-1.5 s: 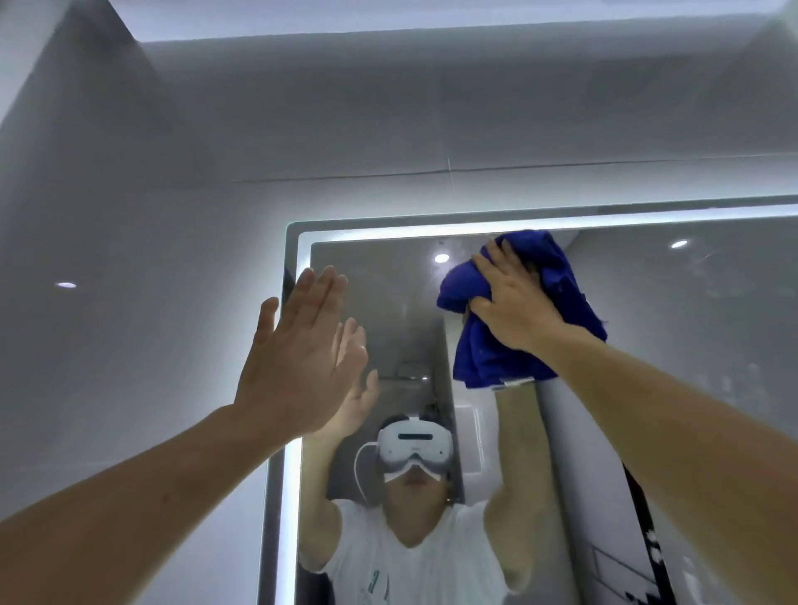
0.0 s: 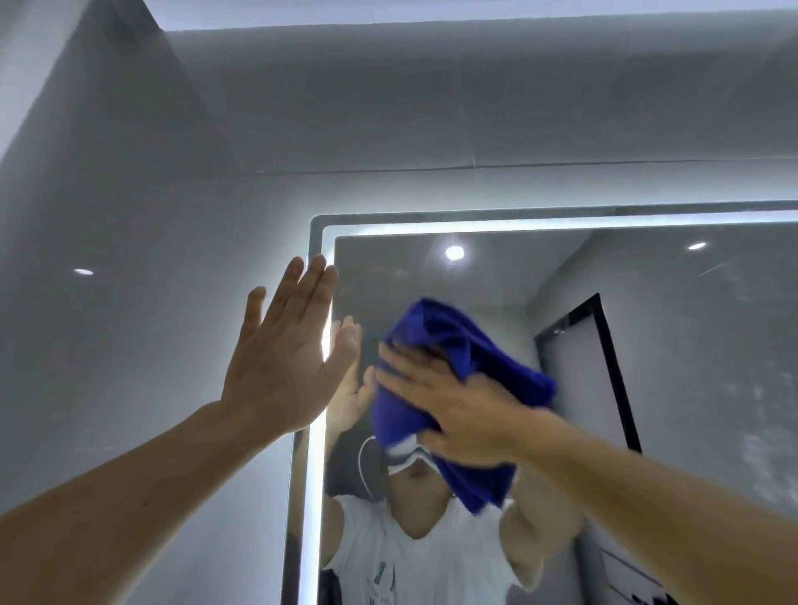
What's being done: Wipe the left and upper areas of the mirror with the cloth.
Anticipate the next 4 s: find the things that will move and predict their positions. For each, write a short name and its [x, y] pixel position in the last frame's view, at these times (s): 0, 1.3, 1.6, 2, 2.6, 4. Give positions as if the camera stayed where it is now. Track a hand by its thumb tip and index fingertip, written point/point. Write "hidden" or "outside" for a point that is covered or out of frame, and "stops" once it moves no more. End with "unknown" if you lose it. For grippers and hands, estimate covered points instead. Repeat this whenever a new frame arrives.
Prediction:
blue cleaning cloth: [456, 393] [458, 305] [374, 332] [492, 539] [490, 538] outside
left hand: [349, 321]/[330, 262] [281, 335]/[268, 269] [261, 344]/[246, 275] [301, 385]/[285, 311] [398, 483]/[368, 399] outside
right hand: [412, 425]/[378, 366] [416, 290]/[422, 240] [320, 334]/[309, 282] [446, 584]/[403, 513] [422, 560]/[412, 481] outside

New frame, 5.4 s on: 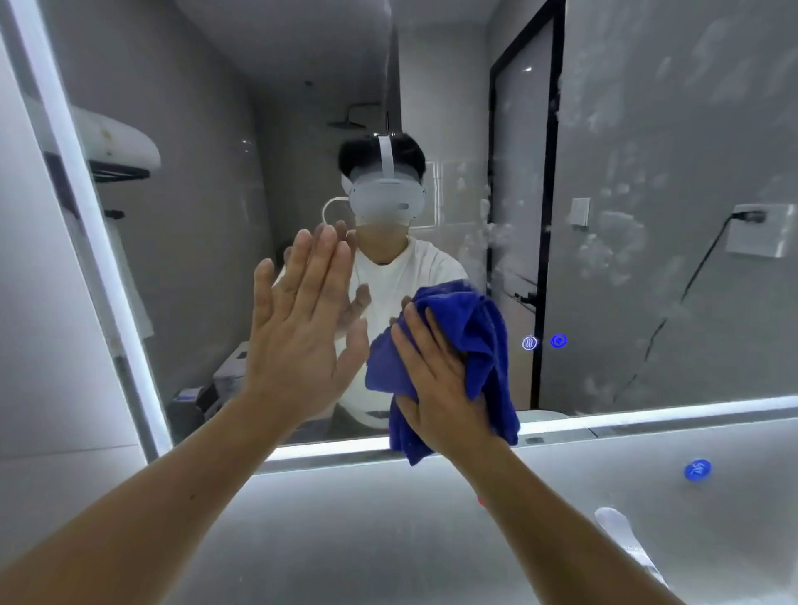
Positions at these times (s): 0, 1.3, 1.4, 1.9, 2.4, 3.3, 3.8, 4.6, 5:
blue cleaning cloth: [446, 365] [473, 300] [444, 270] [482, 298] [467, 328] [487, 272] [399, 137] [406, 79] [507, 18]
left hand: [359, 306]/[340, 243] [344, 295]/[324, 223] [341, 285]/[319, 214] [359, 273]/[342, 202] [336, 236]/[303, 167] [295, 188]/[259, 87] [293, 134]/[263, 49] [274, 19]/outside outside
right hand: [402, 368]/[402, 317] [417, 295]/[427, 237] [390, 254]/[409, 196] [435, 286]/[453, 225] [418, 352]/[407, 288] [431, 295]/[419, 222] [325, 125]/[336, 38] [332, 76]/outside [440, 3]/outside

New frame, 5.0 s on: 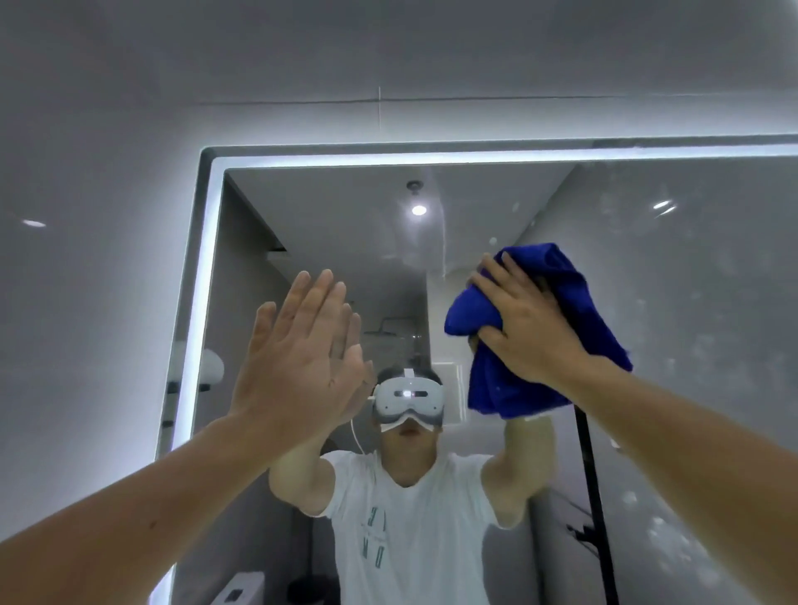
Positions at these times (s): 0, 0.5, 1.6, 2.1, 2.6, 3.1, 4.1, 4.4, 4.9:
blue cleaning cloth: [532, 332] [459, 378] [450, 243] [509, 325] [489, 312] [496, 359] [513, 262] [461, 187] [503, 252]
left hand: [350, 344]/[337, 282] [335, 332]/[319, 269] [321, 320]/[310, 247] [333, 303]/[323, 237] [375, 311]/[353, 246] [377, 298]/[360, 229] [341, 246]/[329, 189] [340, 211]/[325, 150] [340, 225]/[325, 166]
right hand: [481, 320]/[476, 270] [407, 393]/[385, 333] [408, 223]/[415, 179] [452, 325]/[449, 268] [433, 320]/[434, 274] [445, 379]/[444, 326] [473, 266]/[468, 222] [423, 181]/[421, 143] [464, 266]/[447, 223]

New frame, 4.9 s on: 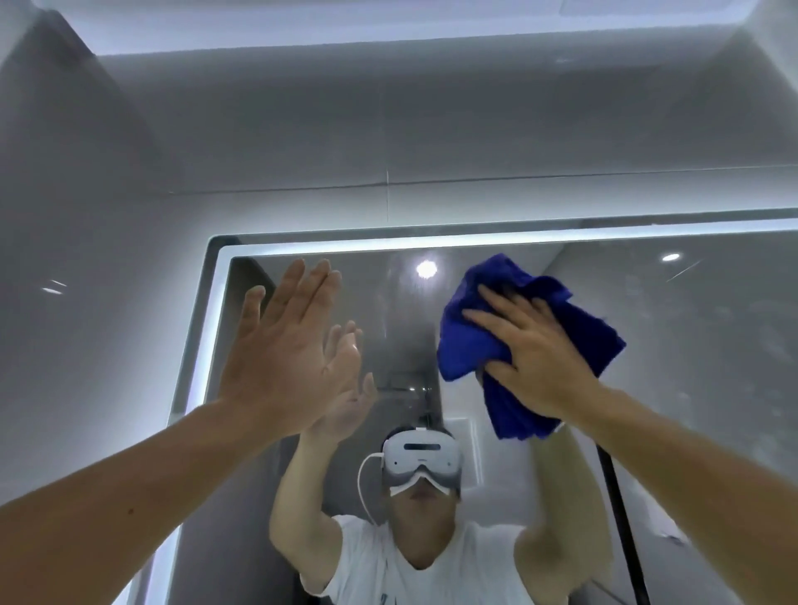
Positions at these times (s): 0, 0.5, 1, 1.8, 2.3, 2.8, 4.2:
blue cleaning cloth: [525, 343] [411, 315] [520, 450] outside [475, 334] outside outside
left hand: [347, 330]/[332, 264] [337, 332]/[320, 269] [337, 414]/[324, 348] [401, 580]/[378, 487] [391, 517]/[358, 440] [405, 535]/[378, 452] outside
right hand: [482, 357]/[462, 312] [373, 337]/[346, 297] [481, 478]/[447, 417] outside [429, 339]/[429, 291] outside outside

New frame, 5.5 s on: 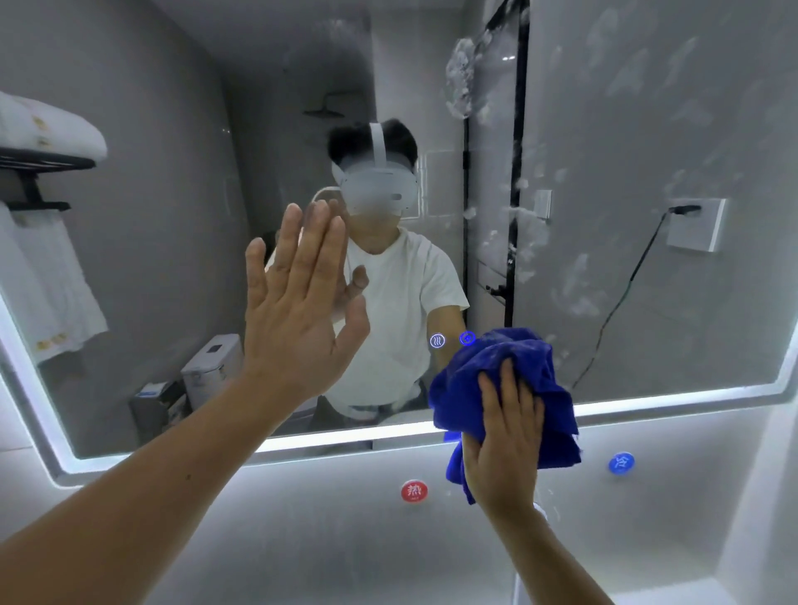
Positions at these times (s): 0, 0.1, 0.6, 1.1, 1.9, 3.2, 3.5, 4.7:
blue cleaning cloth: [505, 407] [495, 406] [516, 411] [430, 431] [534, 409] [530, 309] [495, 220] [445, 92]
left hand: [354, 284]/[333, 217] [353, 300]/[334, 235] [344, 366]/[324, 304] [348, 385]/[325, 329] [393, 380]/[372, 320] [400, 285]/[368, 218] [393, 265]/[360, 190] [263, 124]/[213, 36]
right hand: [472, 415]/[485, 372] [461, 414]/[480, 369] [486, 424]/[496, 383] [409, 472]/[386, 427] [503, 421]/[513, 373] [495, 336]/[480, 288] [450, 238]/[440, 171] [381, 90]/[400, 1]

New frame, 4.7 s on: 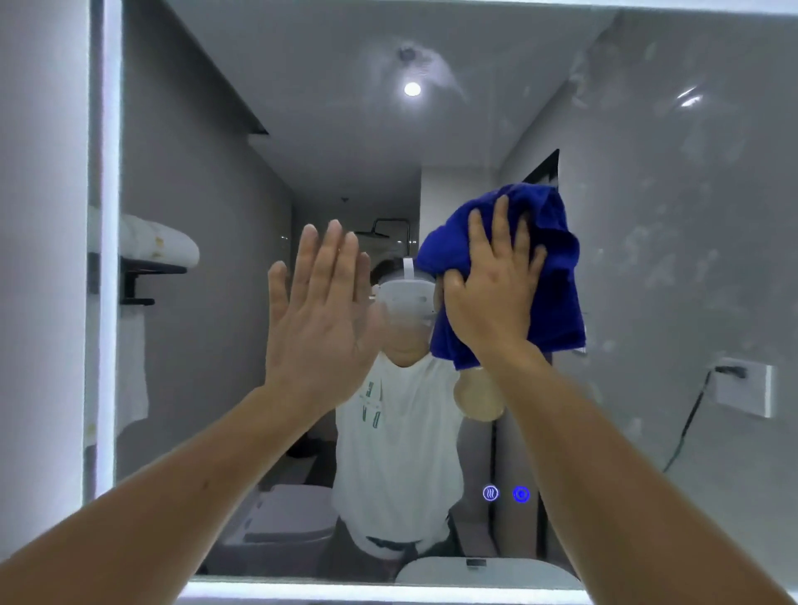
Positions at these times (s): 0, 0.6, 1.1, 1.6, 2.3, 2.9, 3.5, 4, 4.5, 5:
blue cleaning cloth: [507, 274] [530, 244] [537, 329] [465, 301] [518, 223] [541, 160] [587, 147] [535, 192] [480, 170] [514, 56]
left hand: [371, 299]/[344, 236] [351, 289]/[332, 229] [357, 267]/[342, 197] [356, 245]/[340, 176] [431, 226]/[405, 156] [462, 164]/[442, 81] [422, 142]/[405, 70] [416, 117]/[399, 46] [399, 82]/[380, 11] [377, 78]/[360, 4]
right hand: [456, 269]/[475, 212] [478, 235]/[499, 181] [496, 340]/[491, 283] [418, 318]/[415, 260] [457, 224]/[474, 163] [488, 153]/[506, 90] [534, 130]/[545, 69] [495, 201]/[475, 137] [436, 187]/[417, 123] [465, 39]/outside

